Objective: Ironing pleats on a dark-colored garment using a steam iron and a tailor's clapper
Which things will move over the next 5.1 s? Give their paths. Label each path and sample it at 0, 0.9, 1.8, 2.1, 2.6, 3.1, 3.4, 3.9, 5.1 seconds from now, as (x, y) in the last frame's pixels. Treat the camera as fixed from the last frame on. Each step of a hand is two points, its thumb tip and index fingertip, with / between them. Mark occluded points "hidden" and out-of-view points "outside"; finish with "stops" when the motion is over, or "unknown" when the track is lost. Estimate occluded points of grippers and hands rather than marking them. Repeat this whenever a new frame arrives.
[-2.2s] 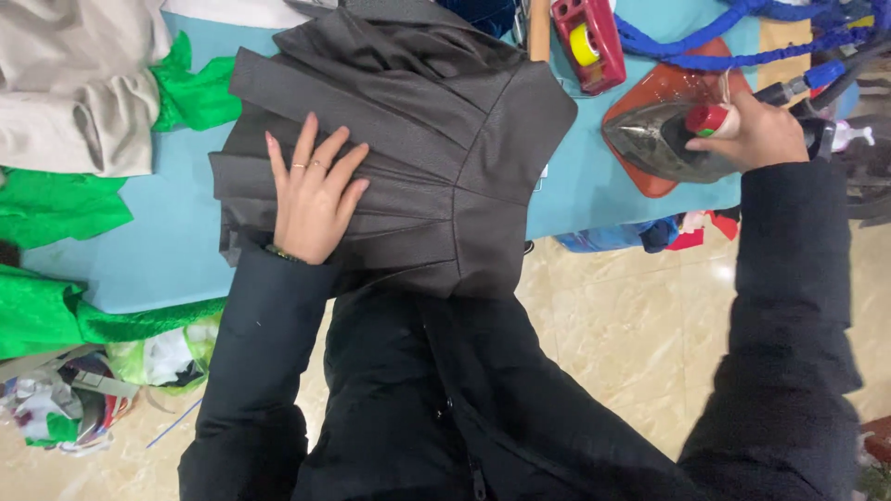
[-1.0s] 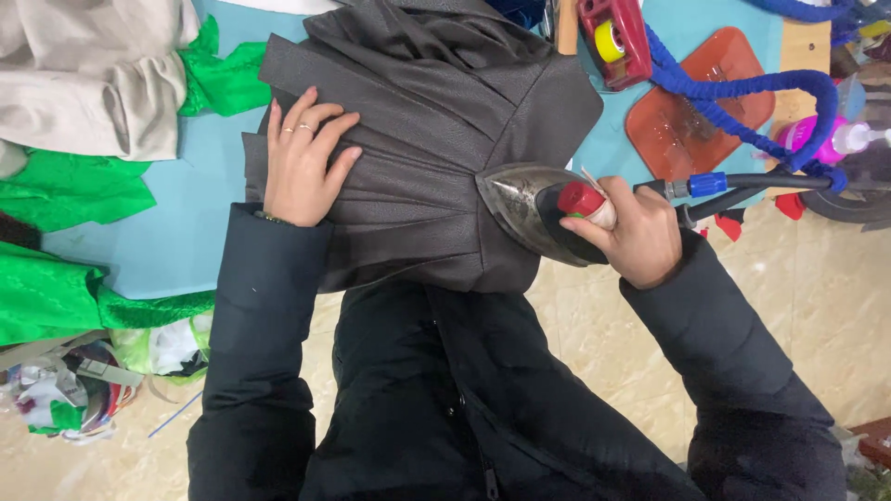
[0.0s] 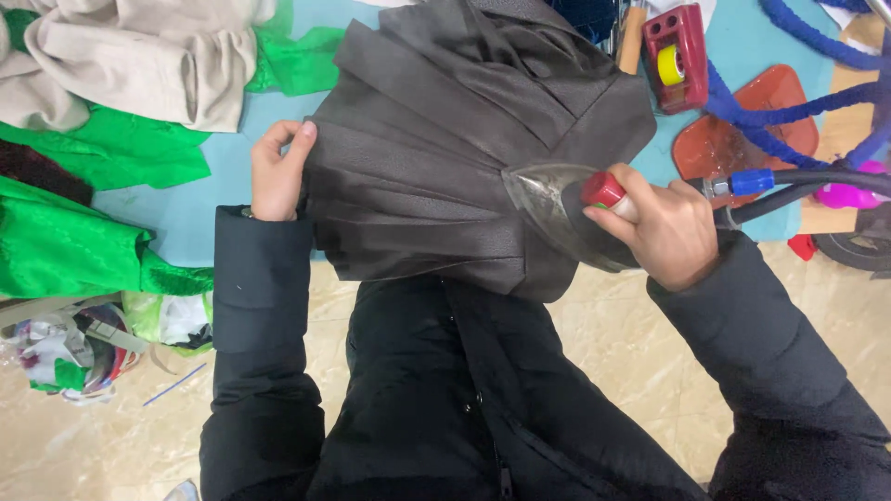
steam iron with red handle: (588, 213) (595, 223) (541, 189) (501, 163) (612, 228) (551, 194) (486, 168) (504, 177) (645, 214)
left hand: (309, 123)/(312, 136) (345, 57)/(333, 63) (329, 94)/(320, 93) (326, 91)/(312, 114) (304, 87)/(320, 99) (308, 126)/(305, 129) (312, 115)/(302, 121) (329, 117)/(322, 125) (344, 151)/(313, 114)
right hand: (591, 211)/(613, 175) (595, 219)/(627, 181) (529, 191)/(562, 146) (486, 154)/(523, 121) (618, 224)/(645, 192) (551, 199)/(573, 158) (474, 172)/(505, 132) (489, 179)/(518, 139) (674, 212)/(683, 184)

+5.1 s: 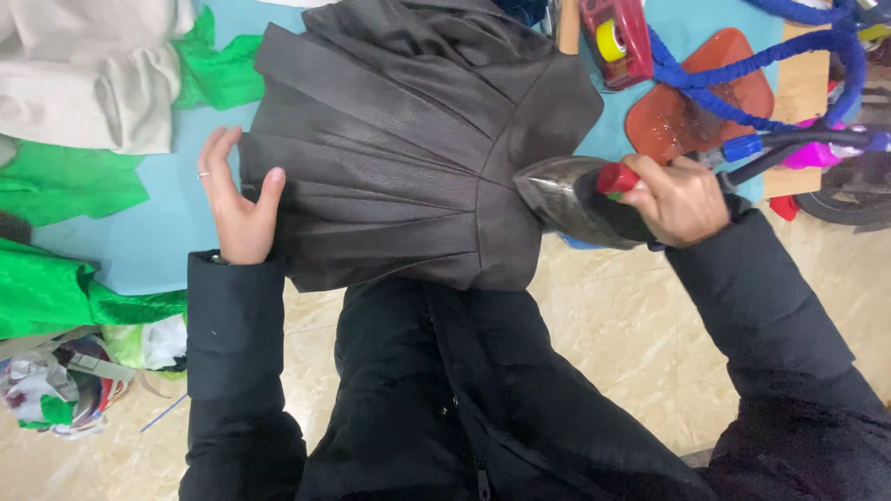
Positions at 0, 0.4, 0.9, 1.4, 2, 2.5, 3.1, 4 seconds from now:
dark grey pleated garment: (425, 143) (419, 142) (420, 141) (424, 146) (426, 144) (458, 155) (458, 156) (441, 150)
steam iron with red handle: (596, 199) (691, 164) (704, 158) stops
left hand: (274, 166)/(236, 131) (254, 176)/(237, 154) (238, 149)/(244, 136) (287, 69)/(283, 67) (275, 68)/(279, 57) (330, 79)/(329, 61) (316, 65)/(308, 45) (284, 57)/(259, 34)
right hand: (621, 195)/(629, 165) (710, 134)/(724, 131) (636, 161)/(663, 130) (555, 187)/(533, 178) (600, 173)/(563, 163) (640, 190)/(592, 173) (607, 162)/(604, 139) (619, 125)/(604, 131)

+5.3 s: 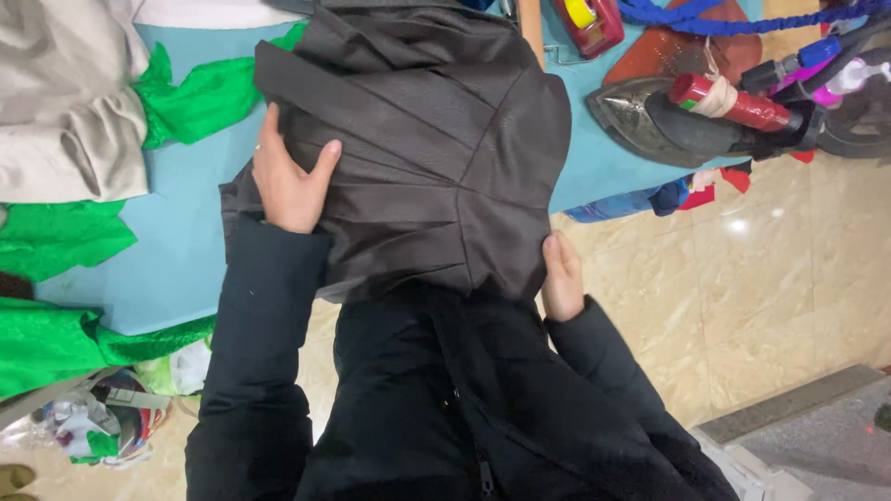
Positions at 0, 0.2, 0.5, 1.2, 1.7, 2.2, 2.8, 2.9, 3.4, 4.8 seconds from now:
dark grey pleated garment: (411, 153) (417, 151) (414, 137) (405, 137) stops
steam iron with red handle: (678, 120) (678, 120) (678, 120) (678, 120) (678, 120) (678, 120) (678, 120) (678, 120) (678, 120) (572, 152)
left hand: (334, 145)/(273, 106) (338, 149)/(299, 122) (350, 155)/(321, 156) (492, 219)/(485, 151) (528, 211)/(511, 145) (523, 205)/(500, 147) (521, 188)/(497, 141) (518, 186)/(496, 142) (531, 213)/(527, 149) (434, 181)/(412, 130)
right hand: (550, 236)/(535, 240) (509, 257)/(529, 230) (535, 188)/(561, 164) (563, 218)/(567, 201) (540, 130)/(568, 96) (517, 142)/(520, 125) (536, 133)/(534, 117) (551, 138)/(546, 114) (554, 171)/(551, 133) (559, 169)/(591, 134)

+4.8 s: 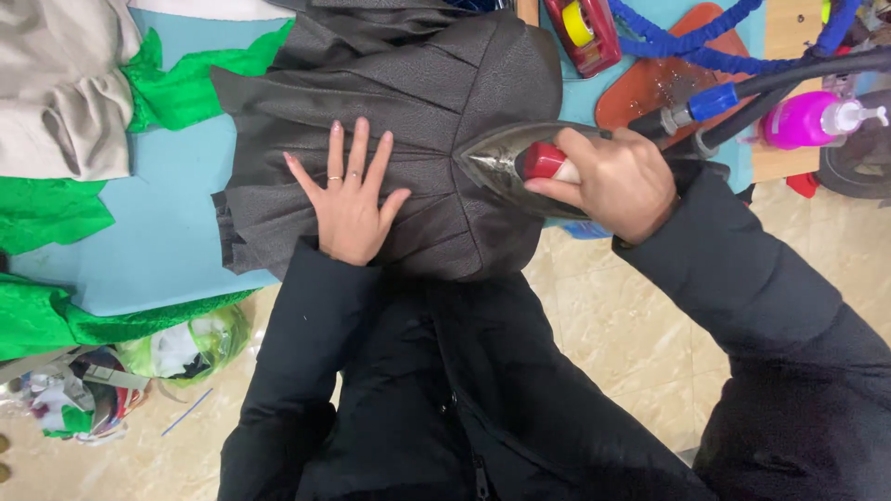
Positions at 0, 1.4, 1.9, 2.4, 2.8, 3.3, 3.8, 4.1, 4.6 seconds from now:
steam iron with red handle: (550, 170) (591, 177) (574, 172) (573, 186) (553, 202) (546, 198) (543, 179) (559, 188) (555, 182)
left hand: (411, 186)/(392, 134) (330, 186)/(326, 137) (426, 252)/(423, 204) (454, 277)/(468, 259) (430, 227)/(401, 176) (418, 158)/(420, 110) (381, 142)/(373, 96) (372, 141)/(363, 97) (367, 139)/(356, 98)
right hand: (535, 186)/(570, 154) (583, 185)/(619, 156) (563, 178)/(598, 143) (568, 192)/(606, 158) (536, 224)/(574, 193) (526, 214)/(572, 180) (525, 192)/(573, 150) (541, 194)/(588, 164) (536, 196)/(580, 161)

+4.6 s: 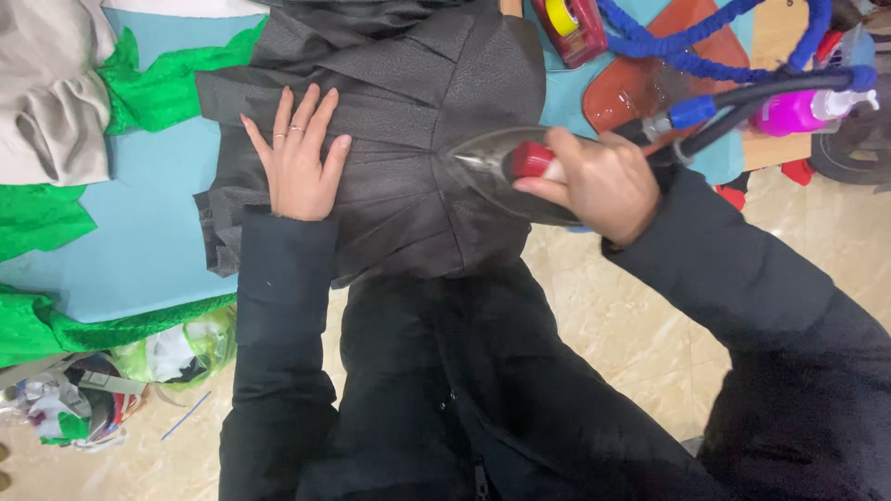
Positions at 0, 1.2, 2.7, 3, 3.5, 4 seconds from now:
dark grey pleated garment: (380, 139) (380, 139) (219, 178) (244, 176) (269, 158) (271, 155)
steam iron with red handle: (536, 174) (666, 125) stops
olive-brown tailor's pressing pad: hidden hidden (514, 138) outside outside outside
left hand: (347, 135)/(334, 93) (324, 125)/(298, 85) outside (55, 184)/(43, 164) (337, 155)/(354, 137) (310, 159)/(322, 139)
right hand: (520, 189)/(564, 152) (606, 118)/(618, 88) (587, 170)/(641, 89) (628, 11)/outside outside (506, 158)/(456, 161)

